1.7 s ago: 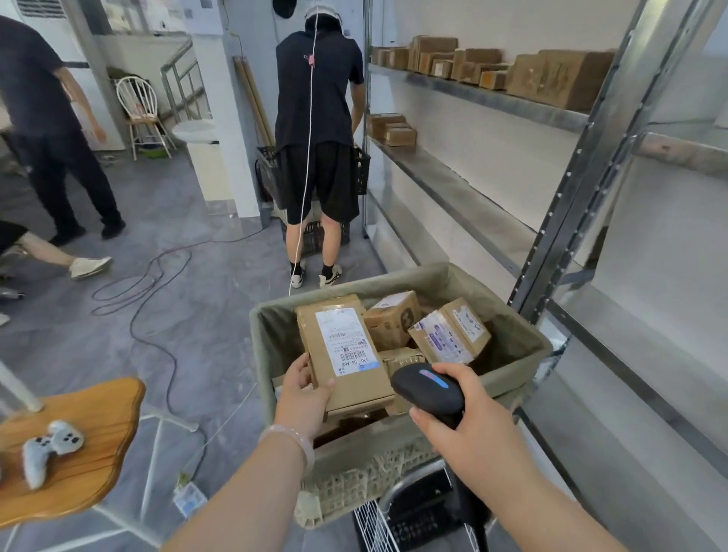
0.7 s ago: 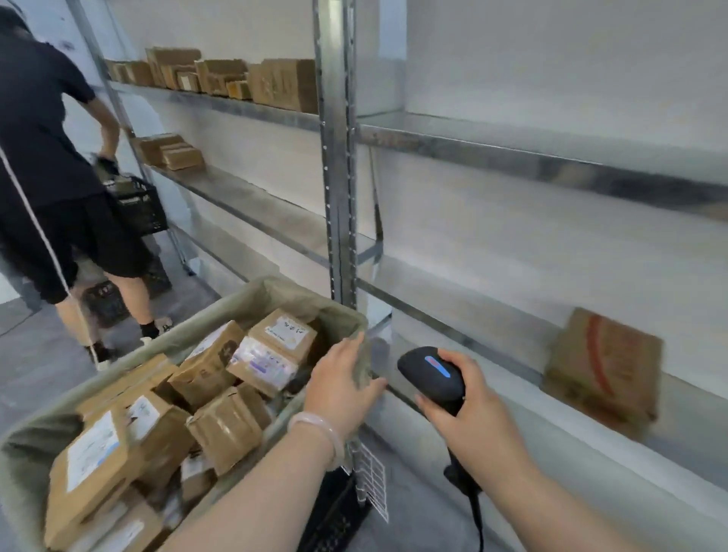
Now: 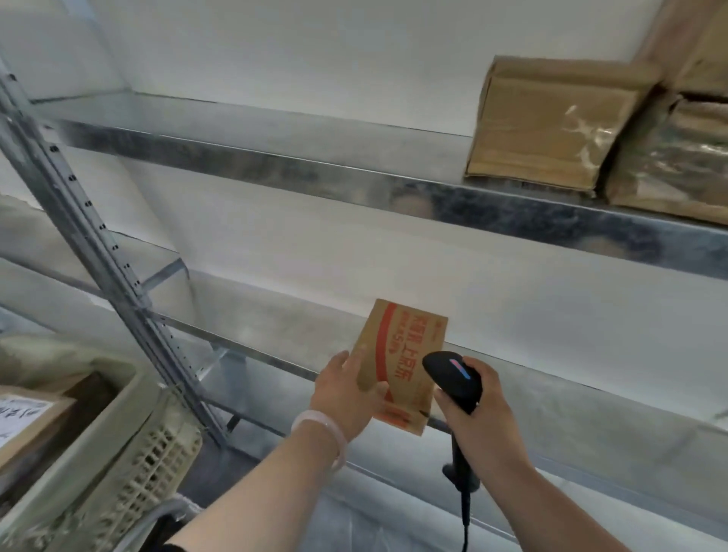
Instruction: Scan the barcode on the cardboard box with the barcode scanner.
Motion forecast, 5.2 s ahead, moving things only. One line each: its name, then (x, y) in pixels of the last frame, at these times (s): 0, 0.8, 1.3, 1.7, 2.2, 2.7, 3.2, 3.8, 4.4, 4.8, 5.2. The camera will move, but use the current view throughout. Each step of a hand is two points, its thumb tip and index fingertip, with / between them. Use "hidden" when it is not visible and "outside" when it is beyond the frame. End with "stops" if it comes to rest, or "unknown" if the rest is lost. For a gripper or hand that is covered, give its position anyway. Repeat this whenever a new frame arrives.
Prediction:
black barcode scanner: (456, 387) (400, 356) (292, 356) (179, 406) (137, 438) (168, 404) (133, 451) outside outside (17, 476) outside
cardboard box with red print: (398, 362) (354, 342) (215, 356) (120, 390) (84, 416) (56, 423) outside outside outside outside outside
left hand: (384, 377)/(369, 348) (375, 369)/(318, 330) (231, 401)/(189, 353) (162, 433)/(125, 386) (113, 472)/(57, 412) (71, 493)/(50, 441) (6, 497)/outside outside outside outside outside
right hand: (438, 392)/(461, 362) (380, 366)/(402, 327) (271, 362)/(292, 324) (157, 427)/(161, 378) (109, 472)/(122, 398) (143, 426)/(157, 373) (110, 487)/(111, 417) outside outside (2, 522)/outside outside

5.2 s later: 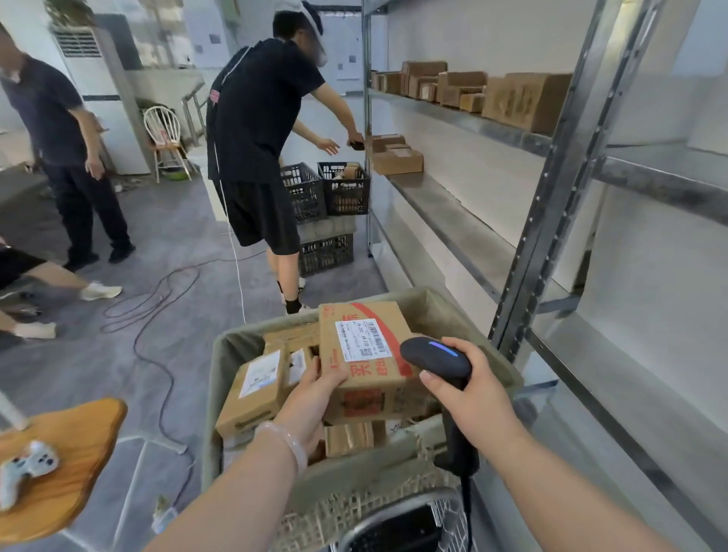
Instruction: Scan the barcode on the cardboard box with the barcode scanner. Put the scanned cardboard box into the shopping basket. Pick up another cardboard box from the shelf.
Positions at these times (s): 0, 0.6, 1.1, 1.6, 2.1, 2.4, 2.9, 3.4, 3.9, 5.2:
black barcode scanner: (441, 366) (381, 326) (415, 333) outside hidden hidden hidden hidden hidden outside
cardboard box with red print: (367, 360) (326, 334) (318, 320) (322, 332) stops
left hand: (348, 366)/(334, 354) (318, 331)/(305, 322) (353, 324)/(338, 297) (645, 432)/(621, 344) unknown
right hand: (421, 377)/(441, 343) (362, 331)/(383, 303) (394, 338)/(417, 308) (696, 473)/outside unknown

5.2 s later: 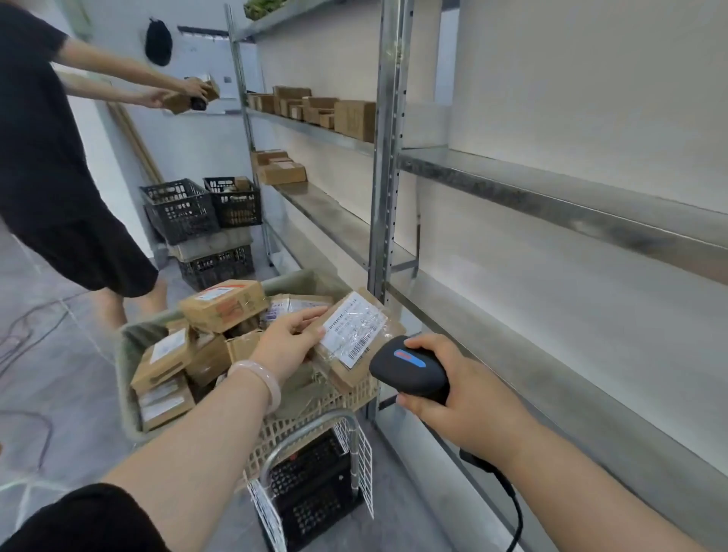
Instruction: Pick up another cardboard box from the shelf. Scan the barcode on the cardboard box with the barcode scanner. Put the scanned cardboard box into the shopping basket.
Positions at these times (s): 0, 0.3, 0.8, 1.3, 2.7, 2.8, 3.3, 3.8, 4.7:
black barcode scanner: (414, 373) (362, 339) (319, 308) (328, 291) (353, 254) (368, 258) (554, 287) outside hidden
small taped cardboard box with white label: (354, 338) (318, 326) (300, 321) (303, 315) (299, 289) stops
left hand: (322, 328)/(330, 309) (284, 315)/(291, 299) (267, 305)/(272, 289) (268, 298)/(268, 291) (328, 265)/(318, 245) (342, 267)/(335, 245) (516, 284)/(521, 237) outside outside
right hand: (397, 401)/(403, 347) (347, 365)/(351, 317) (308, 331)/(313, 289) (313, 303)/(324, 274) (339, 261)/(353, 237) (354, 266)/(369, 241) (528, 293)/(567, 262) outside unknown

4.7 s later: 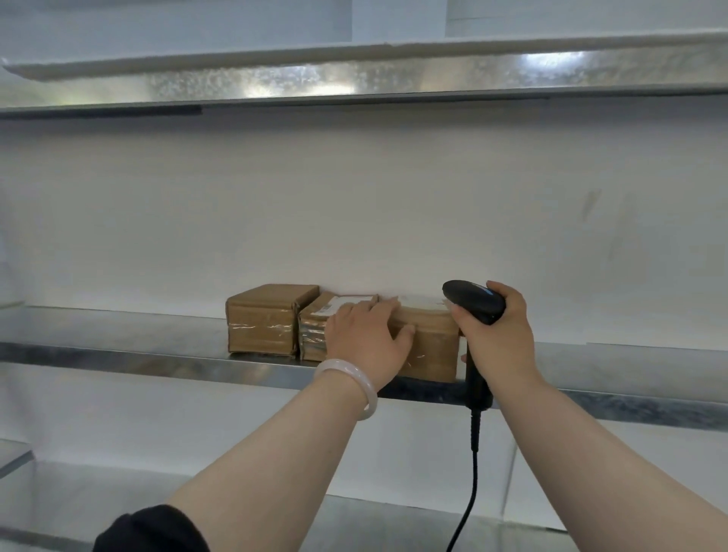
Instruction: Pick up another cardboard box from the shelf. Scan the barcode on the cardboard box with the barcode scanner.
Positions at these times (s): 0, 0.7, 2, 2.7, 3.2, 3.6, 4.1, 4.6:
black barcode scanner: (478, 310) (449, 303) outside outside outside outside outside outside
cardboard box with pale green label: (423, 338) (395, 280) outside outside outside outside outside outside
left hand: (410, 318)/(395, 295) (363, 296)/(367, 274) outside outside outside outside outside outside
right hand: (454, 304)/(487, 282) (416, 312)/(467, 268) outside outside outside outside outside outside

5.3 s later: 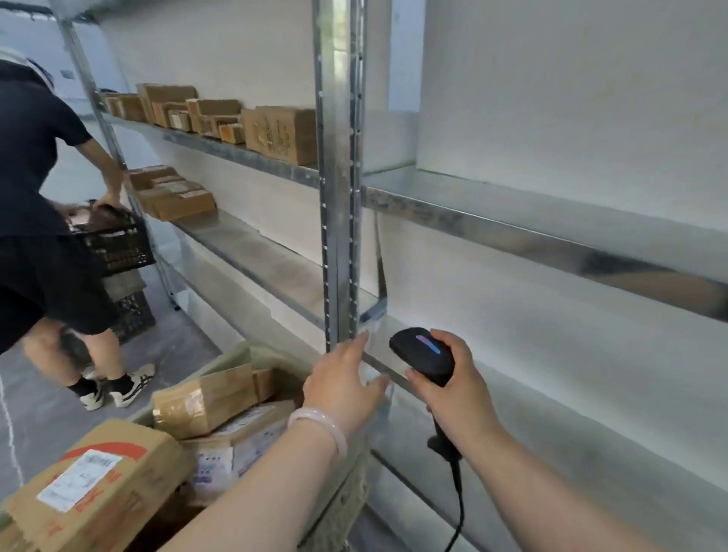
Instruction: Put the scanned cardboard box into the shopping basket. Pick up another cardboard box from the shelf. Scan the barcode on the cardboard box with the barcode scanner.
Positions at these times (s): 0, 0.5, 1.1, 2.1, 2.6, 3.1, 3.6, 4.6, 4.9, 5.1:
black barcode scanner: (427, 360) outside hidden hidden hidden outside outside (471, 507) (391, 466) (365, 436)
taped cardboard box with yellow-cornered label: hidden hidden hidden hidden hidden outside outside (359, 530) (327, 503) (312, 465)
left hand: (388, 369)/(363, 322) outside unknown
right hand: (404, 372)/(429, 335) outside unknown

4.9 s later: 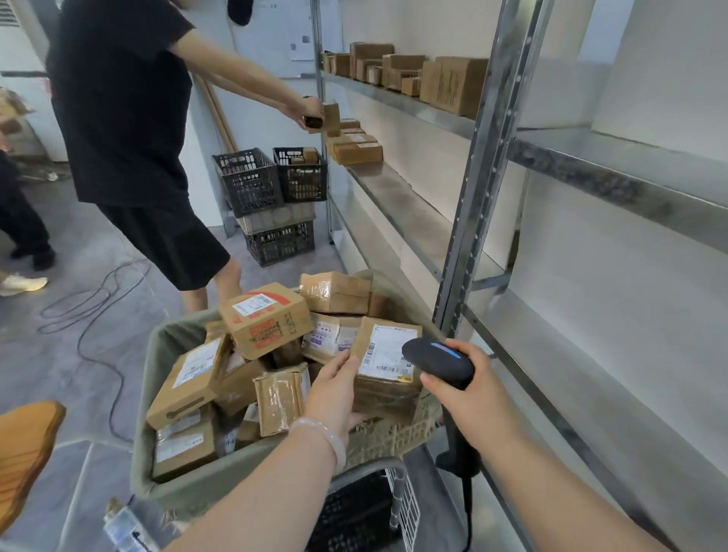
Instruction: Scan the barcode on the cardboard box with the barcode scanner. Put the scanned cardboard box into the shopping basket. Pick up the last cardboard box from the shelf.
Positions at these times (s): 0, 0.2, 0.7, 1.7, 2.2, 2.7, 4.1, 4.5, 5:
black barcode scanner: (444, 368) (432, 346) (412, 299) (428, 333) (547, 348) outside hidden hidden outside
taped cardboard box with yellow-cornered label: (386, 368) (390, 352) (385, 307) (399, 344) stops
plain brown cardboard box: hidden hidden hidden hidden hidden hidden hidden outside (672, 392)
left hand: (356, 358)/(353, 347) (365, 336)/(359, 325) (371, 296)/(358, 280) (391, 332)/(386, 303) (509, 327)/(503, 283) outside unknown
right hand: (419, 377)/(441, 341) (409, 352)/(432, 325) (395, 300)/(416, 281) (410, 336)/(432, 317) (520, 345)/(562, 323) unknown

